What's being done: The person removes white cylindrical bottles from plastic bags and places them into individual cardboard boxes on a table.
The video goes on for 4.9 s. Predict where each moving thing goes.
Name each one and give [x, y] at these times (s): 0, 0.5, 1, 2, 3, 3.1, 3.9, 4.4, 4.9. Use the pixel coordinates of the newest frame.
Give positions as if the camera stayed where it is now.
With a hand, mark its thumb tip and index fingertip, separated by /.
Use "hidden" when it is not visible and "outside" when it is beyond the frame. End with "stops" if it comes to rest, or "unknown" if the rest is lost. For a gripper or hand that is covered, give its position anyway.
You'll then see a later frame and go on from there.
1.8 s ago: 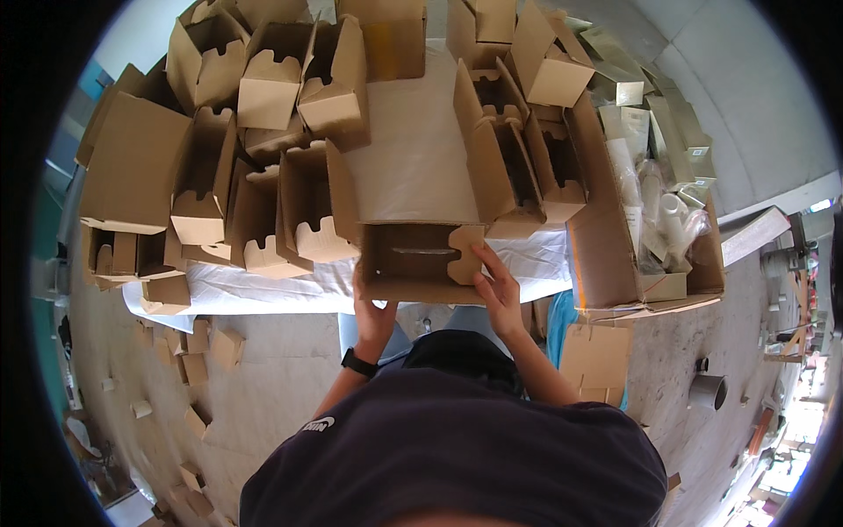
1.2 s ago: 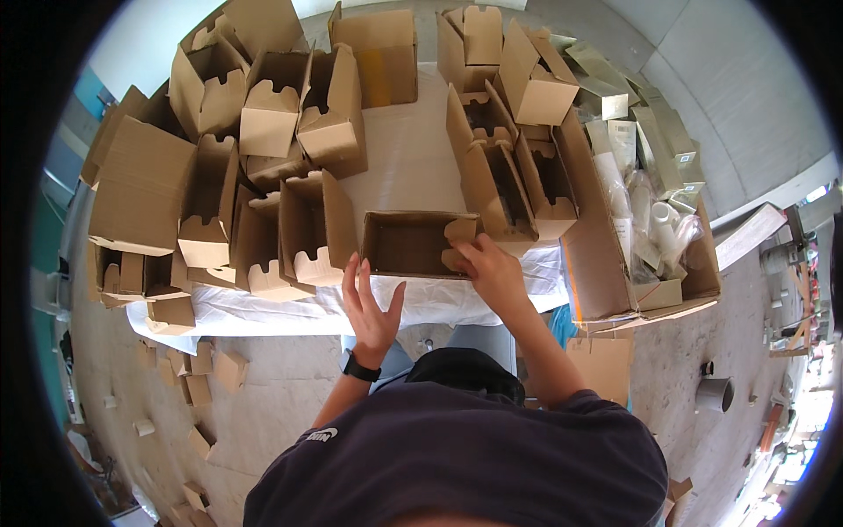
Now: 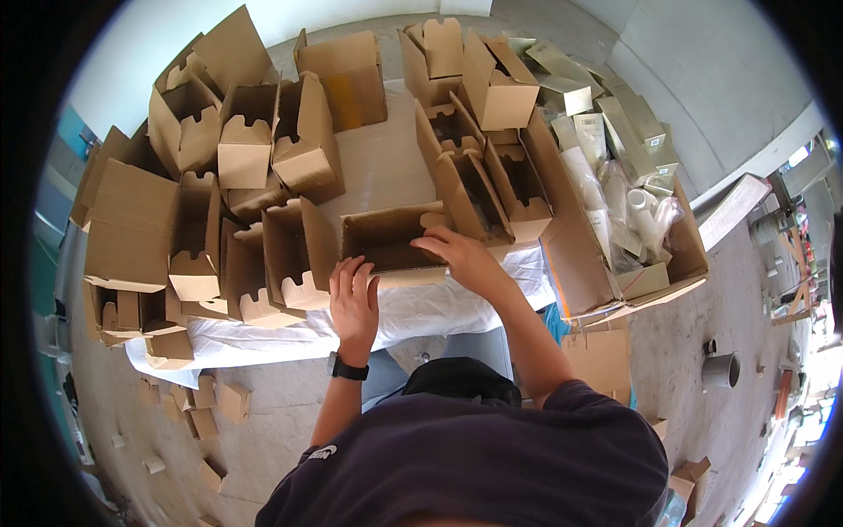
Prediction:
white bottle in plastic bag: [644, 216] [644, 216] [644, 216] [644, 208] [649, 159] [646, 159] [635, 159] [606, 171] [606, 168]
right hand: [446, 256]/[420, 243] [464, 256]/[456, 241] [484, 264]/[471, 244] [631, 205]/[641, 193] [631, 160]/[648, 152] [624, 160]/[642, 152] [587, 172]/[595, 164] [582, 183]/[597, 166] [621, 197]/[641, 173]

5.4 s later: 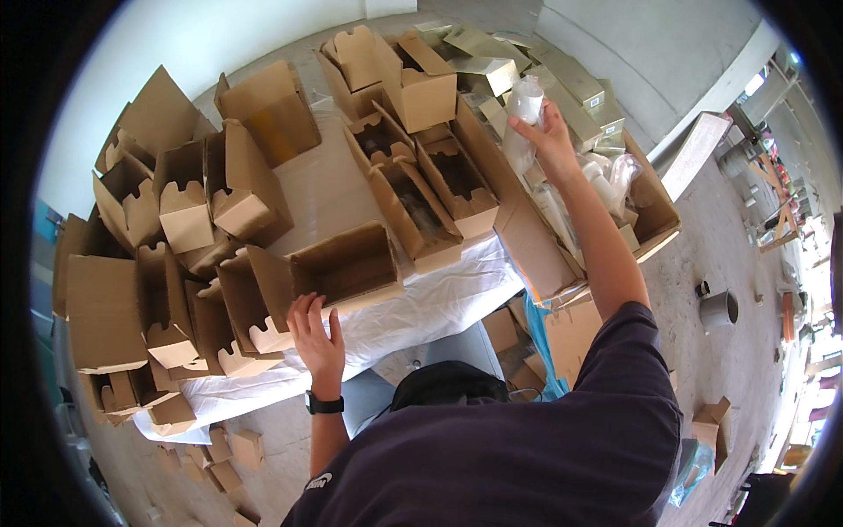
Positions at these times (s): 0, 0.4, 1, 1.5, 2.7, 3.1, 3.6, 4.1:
white bottle in plastic bag: [526, 113] [517, 113] [554, 114] [585, 125] [600, 90] [446, 170] [353, 214] [307, 260]
right hand: [513, 119]/[525, 100] [498, 139]/[512, 112] [547, 129]/[559, 109] [610, 113]/[622, 99] [581, 118]/[595, 104] [502, 169]/[480, 109] [350, 249]/[350, 219] [346, 258]/[326, 239]

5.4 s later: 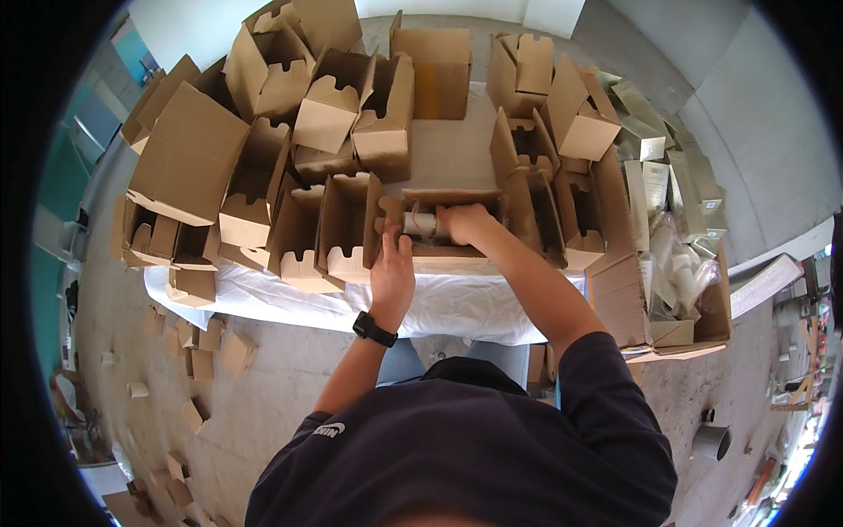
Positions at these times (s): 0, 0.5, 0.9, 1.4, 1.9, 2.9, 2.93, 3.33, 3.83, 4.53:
white bottle in plastic bag: [428, 224] [424, 233] [427, 231] [447, 228] [447, 228] [447, 228] [447, 228] hidden hidden hidden
left hand: [402, 252]/[403, 246] [404, 250]/[405, 244] [404, 247]/[405, 244] [404, 249]/[402, 247] [405, 249]/[403, 250] [416, 253]/[399, 227] [418, 253]/[395, 222] [419, 247]/[389, 214] [430, 260]/[417, 224] [420, 291]/[413, 264]
right hand: [449, 228]/[443, 216] [443, 229]/[427, 223] [442, 227]/[431, 219] [482, 254]/[510, 218] [459, 261]/[490, 207] [467, 256]/[490, 221] [468, 256]/[490, 221] [473, 232]/[495, 216] [467, 222]/[463, 196] [467, 252]/[448, 195]

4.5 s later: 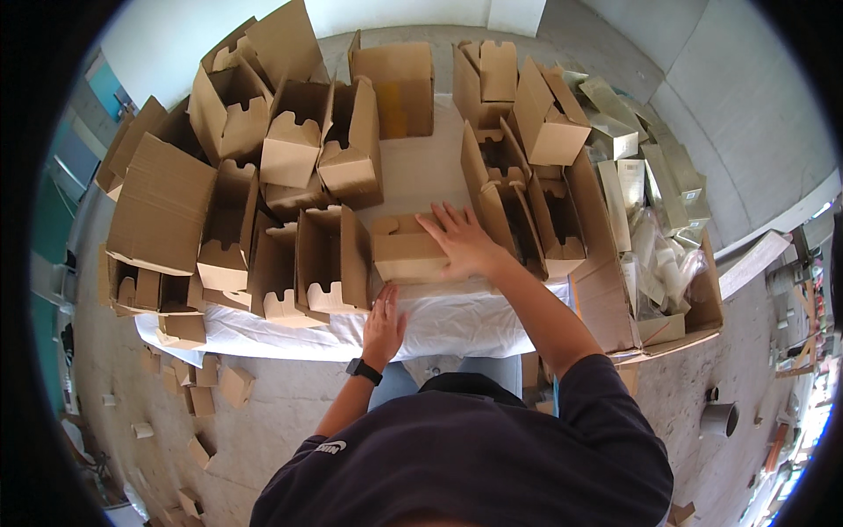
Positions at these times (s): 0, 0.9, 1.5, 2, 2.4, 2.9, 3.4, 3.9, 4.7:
brown cardboard box: [419, 248] [418, 252] [428, 224] [419, 206] [474, 114] [497, 118] [495, 126] [487, 128] [486, 127]
right hand: [446, 272]/[421, 217] [458, 271]/[424, 224] [441, 254]/[455, 204] [428, 238]/[450, 196] [474, 140]/[508, 103] [500, 100]/[515, 74] [486, 140]/[496, 93] [479, 147]/[488, 97] [383, 100]/[399, 64]

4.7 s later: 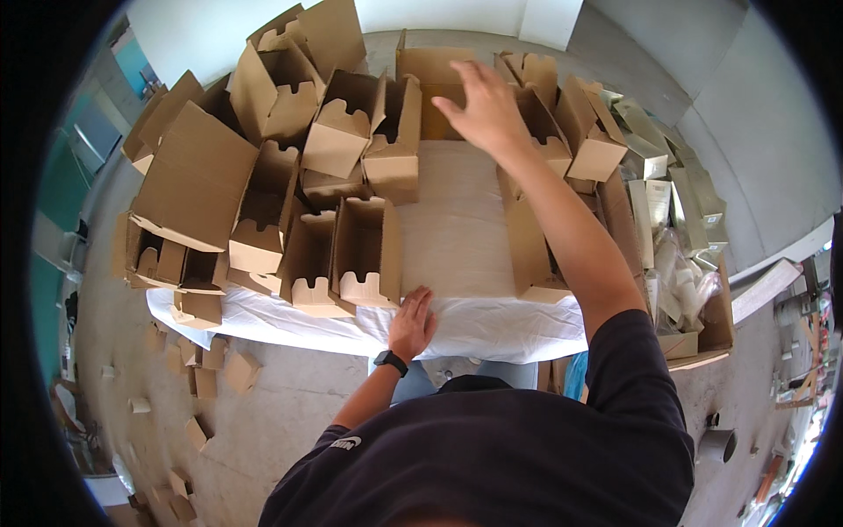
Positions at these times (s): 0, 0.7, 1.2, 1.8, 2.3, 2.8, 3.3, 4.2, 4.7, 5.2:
brown cardboard box: [342, 124] [344, 126] [452, 216] [455, 290] [457, 283] [452, 274] [449, 271] [446, 274] [458, 278] [443, 277]
white bottle in plastic bag: hidden hidden hidden hidden hidden hidden [672, 272] [674, 284] [721, 314] [515, 280]
left hand: [433, 316]/[430, 294] [435, 316]/[431, 293] [393, 286]/[413, 272] [401, 299]/[397, 264] [417, 309]/[417, 279] [421, 299]/[406, 255] [419, 296]/[403, 256] [419, 295]/[406, 258] [426, 297]/[413, 263] [428, 298]/[406, 258]
right hand: [438, 99]/[456, 66] [352, 95]/[353, 70] [550, 229]/[556, 228] [519, 314]/[520, 318] [526, 315]/[520, 285] [509, 319]/[517, 282] [617, 289]/[631, 261] [658, 307]/[675, 297] [714, 311]/[720, 300] [477, 301]/[487, 263]

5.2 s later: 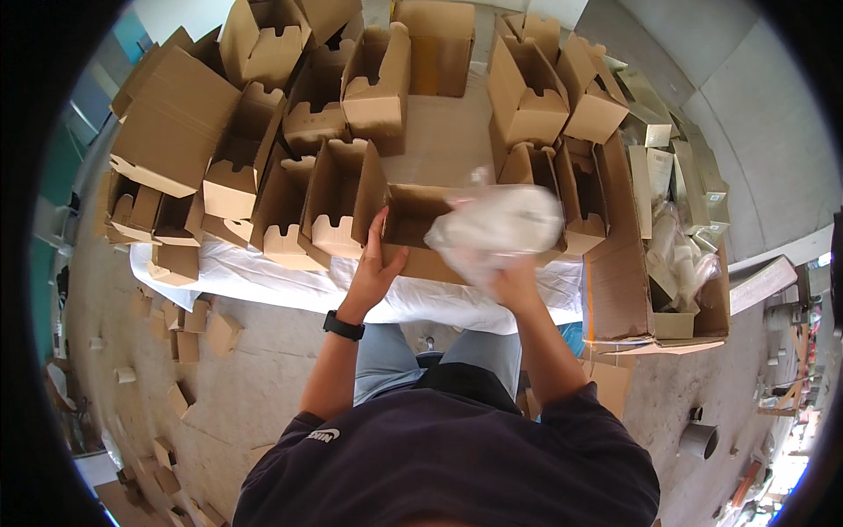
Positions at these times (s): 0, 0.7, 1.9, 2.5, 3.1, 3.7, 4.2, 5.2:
brown cardboard box: [424, 232] [439, 236] [433, 235] [433, 242] [434, 242] [439, 242] [436, 234] [429, 233]
white bottle in plastic bag: [498, 227] [419, 233] [429, 239] [429, 239] [429, 239] [429, 239] hidden hidden
left hand: [405, 251]/[384, 209] [408, 253]/[385, 209] [404, 253]/[379, 210] [405, 254]/[375, 210] [405, 254]/[375, 209] [401, 252]/[380, 206] [400, 241]/[374, 208] [403, 273]/[362, 238]
right hand: [456, 252]/[468, 208] [449, 243]/[437, 225] [486, 245]/[488, 223] [486, 243]/[493, 204] [501, 264]/[486, 231] [489, 272]/[485, 230] [481, 248]/[489, 222] [450, 264]/[445, 204]

